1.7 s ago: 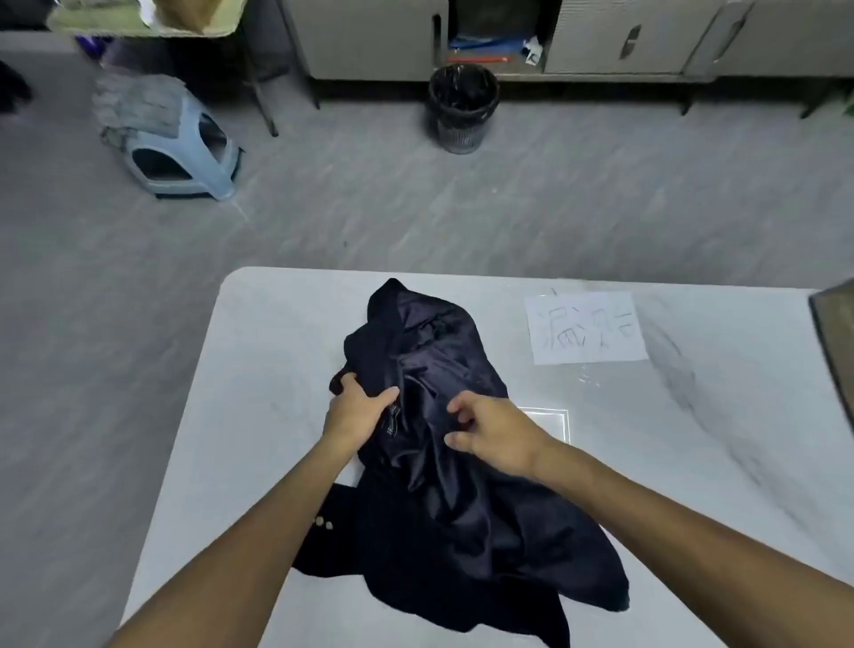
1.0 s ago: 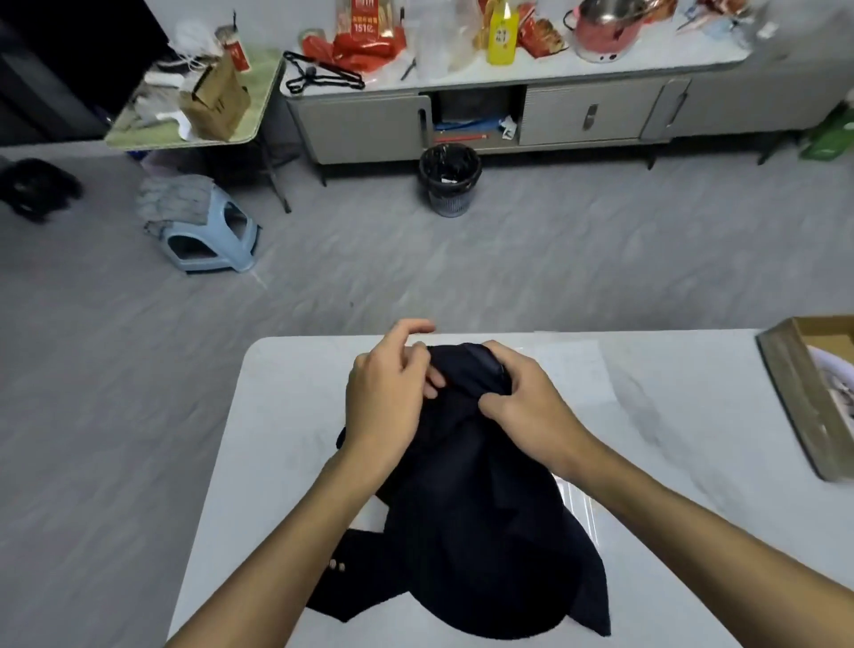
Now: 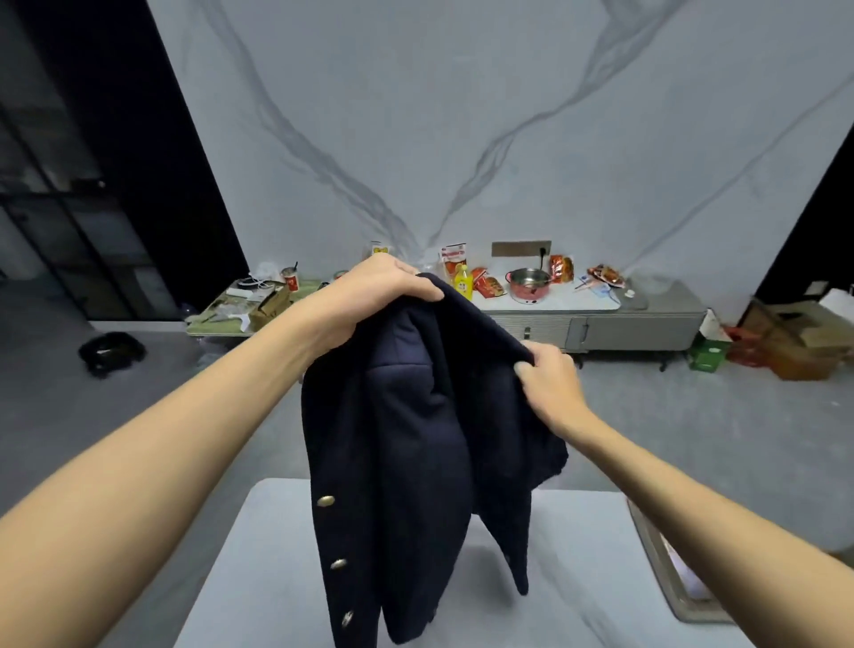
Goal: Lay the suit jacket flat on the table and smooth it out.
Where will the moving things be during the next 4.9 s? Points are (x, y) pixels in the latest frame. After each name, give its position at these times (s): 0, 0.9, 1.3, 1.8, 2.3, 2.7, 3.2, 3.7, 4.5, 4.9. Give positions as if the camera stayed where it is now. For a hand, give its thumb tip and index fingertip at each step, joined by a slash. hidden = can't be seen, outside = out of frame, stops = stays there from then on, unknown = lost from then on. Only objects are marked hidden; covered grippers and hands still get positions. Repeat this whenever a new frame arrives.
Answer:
navy suit jacket with gold buttons: (420, 448) (454, 474) (458, 457) (491, 432) (507, 446) (495, 405) (437, 419) (435, 414) (664, 538) (549, 620)
left hand: (445, 301)/(436, 297) (448, 304)/(453, 304) (462, 274)/(468, 287) (454, 425)/(461, 321) (524, 366)/(491, 335) (418, 286)/(414, 308) (386, 344)/(416, 289) (390, 283)/(386, 288) (575, 474)/(612, 457) (440, 610)/(459, 593)
right hand: (531, 367)/(515, 361) (443, 343)/(481, 287) (477, 302)/(481, 278) (542, 257)/(513, 236) (562, 221)/(534, 198) (619, 219)/(599, 214) (623, 221)/(610, 214) (584, 318)/(576, 324) (651, 370)/(633, 352) (499, 500)/(479, 489)

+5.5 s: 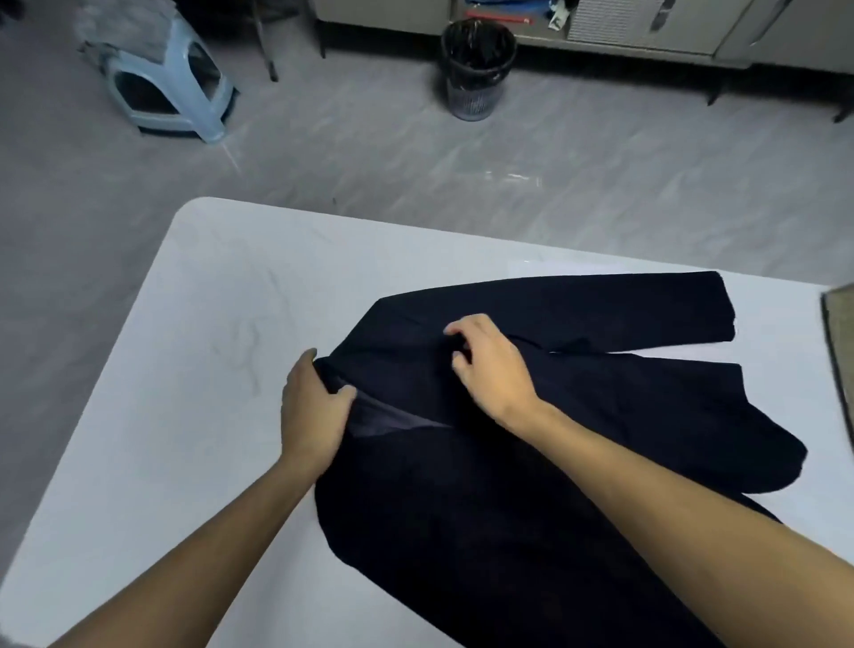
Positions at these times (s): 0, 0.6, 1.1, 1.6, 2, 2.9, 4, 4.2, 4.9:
navy suit jacket with gold buttons: (547, 461) (541, 442) (567, 459) (606, 452) (582, 459) (540, 484) (580, 493) (568, 479) (619, 518)
left hand: (345, 385)/(311, 349) (488, 351)/(513, 315) (568, 372)/(541, 352) (548, 322)/(558, 311) (490, 443)/(477, 405) (315, 522)/(308, 528) (597, 584)/(601, 548) (634, 621)/(649, 553) (676, 633)/(667, 632)
right hand: (456, 357)/(448, 329) (624, 301)/(621, 290) (716, 387)/(721, 387) (822, 368)/(809, 358) (617, 511)/(609, 490) outside/(402, 609) outside (757, 628)/(787, 627) (808, 636)/(813, 639)

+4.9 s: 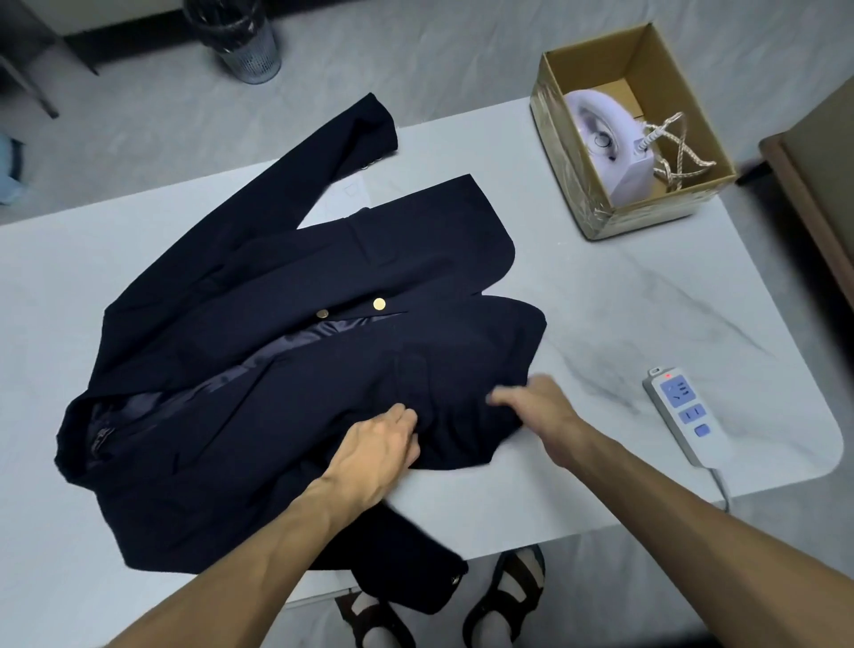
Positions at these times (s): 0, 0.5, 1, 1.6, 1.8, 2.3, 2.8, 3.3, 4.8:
navy suit jacket with gold buttons: (314, 354) (321, 354) (307, 347) (271, 330) (287, 326) (327, 334) (312, 314) (318, 315) (322, 336)
left hand: (415, 432)/(410, 435) (275, 392)/(266, 376) (122, 313)/(99, 327) (106, 285)/(90, 290) (162, 259)/(152, 237) (270, 251)/(263, 249) (251, 253)/(238, 238) (333, 304)/(338, 285) (133, 319)/(106, 335)
right hand: (496, 382)/(502, 383) (402, 359)/(398, 330) (219, 259)/(265, 235) (220, 196)/(222, 201) (291, 212)/(304, 222) (394, 227)/(410, 220) (391, 212)/(410, 206) (422, 244)/(411, 219) (243, 238)/(267, 230)

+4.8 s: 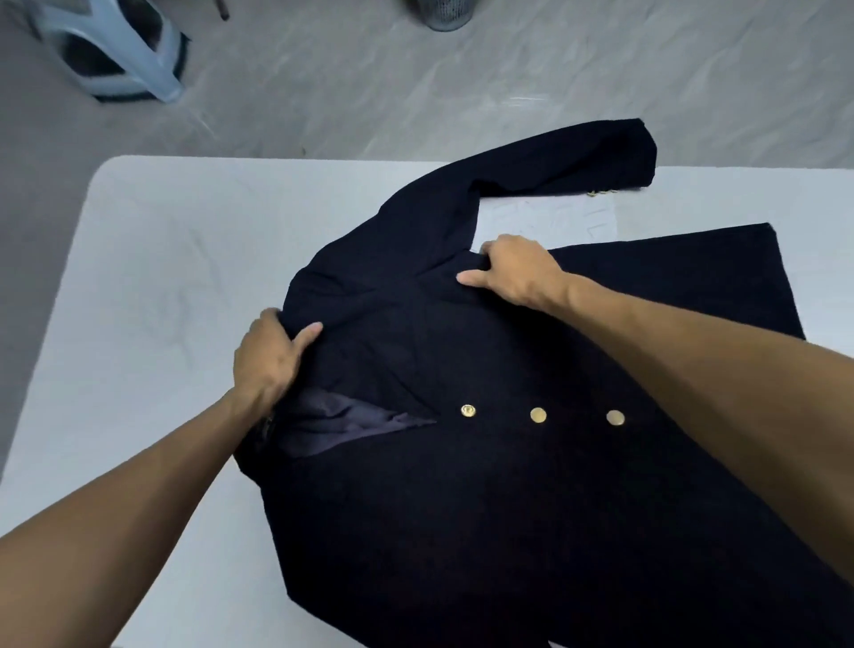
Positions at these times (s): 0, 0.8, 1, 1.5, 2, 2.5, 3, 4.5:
navy suit jacket with gold buttons: (520, 414) (488, 392) (488, 395) (504, 420) (525, 434) (519, 427) (538, 446) (509, 475)
left hand: (314, 323)/(278, 328) (247, 410)/(255, 422) (232, 420)/(264, 429) (288, 485)/(243, 474) (510, 512)/(480, 446) (359, 562)/(341, 602) (333, 587)/(332, 588) outside/(413, 614)
right hand: (462, 267)/(483, 258) (373, 446)/(387, 436) (423, 423)/(430, 406) (570, 420)/(583, 402) (756, 434)/(770, 427) (761, 636)/(761, 641) outside/(574, 629) outside

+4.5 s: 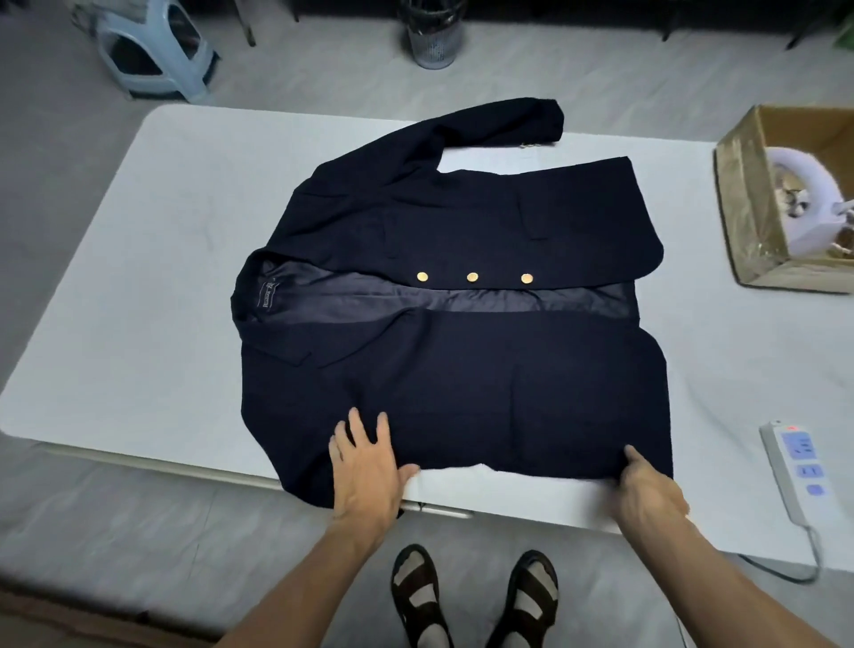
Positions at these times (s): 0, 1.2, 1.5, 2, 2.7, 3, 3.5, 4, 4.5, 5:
navy suit jacket with gold buttons: (454, 307) (485, 292) (489, 283) (479, 287) (445, 285) (443, 285) (415, 261) (426, 263) (446, 277) (453, 275)
left hand: (415, 455)/(377, 406) (399, 321)/(383, 324) (397, 314)/(373, 315) (312, 313)/(303, 317) (322, 327)/(296, 303) (298, 296)/(270, 272) (267, 263)/(272, 232) (329, 265)/(325, 238) (388, 297)/(394, 285) (382, 215)/(370, 184)
right hand: (625, 449)/(628, 472) (575, 341)/(586, 318) (584, 314)/(595, 311) (387, 347)/(373, 311) (369, 297)/(373, 267) (353, 247)/(361, 244) (357, 260)/(354, 245) (396, 280)/(402, 251) (551, 284)/(537, 256) (500, 220)/(502, 197)

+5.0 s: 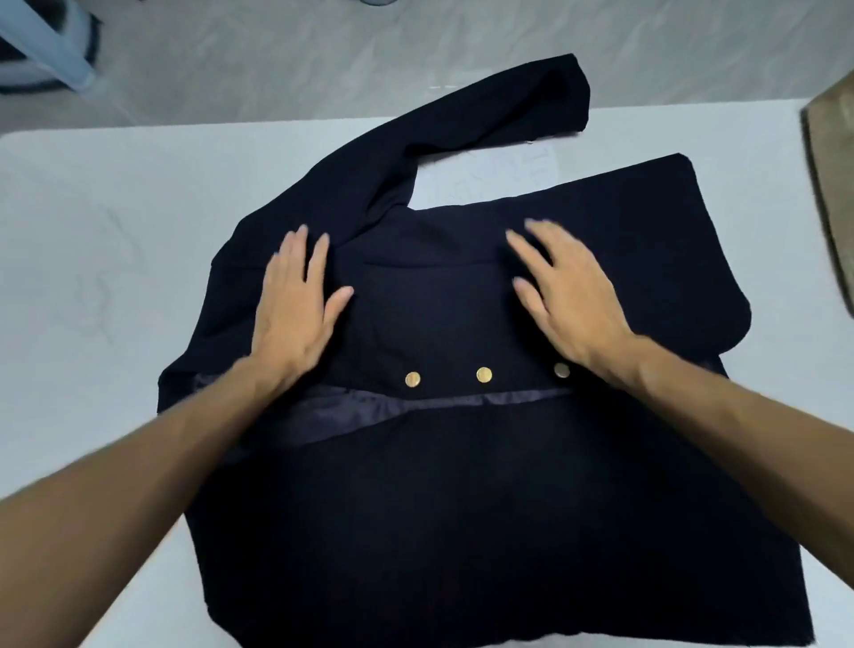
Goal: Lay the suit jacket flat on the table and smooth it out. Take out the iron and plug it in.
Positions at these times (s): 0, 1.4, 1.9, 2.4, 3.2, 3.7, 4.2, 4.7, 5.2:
navy suit jacket with gold buttons: (467, 394) (457, 399) (452, 392) (485, 364) (468, 355) (442, 331) stops
left hand: (346, 285)/(320, 239) (449, 419)/(433, 367) (397, 380)/(355, 338) (416, 345)/(381, 305) (512, 329)/(501, 294) outside outside outside outside
right hand: (520, 280)/(518, 238) (563, 407)/(562, 359) (613, 365)/(626, 319) (670, 329)/(685, 295) (685, 347)/(670, 308) outside outside outside outside

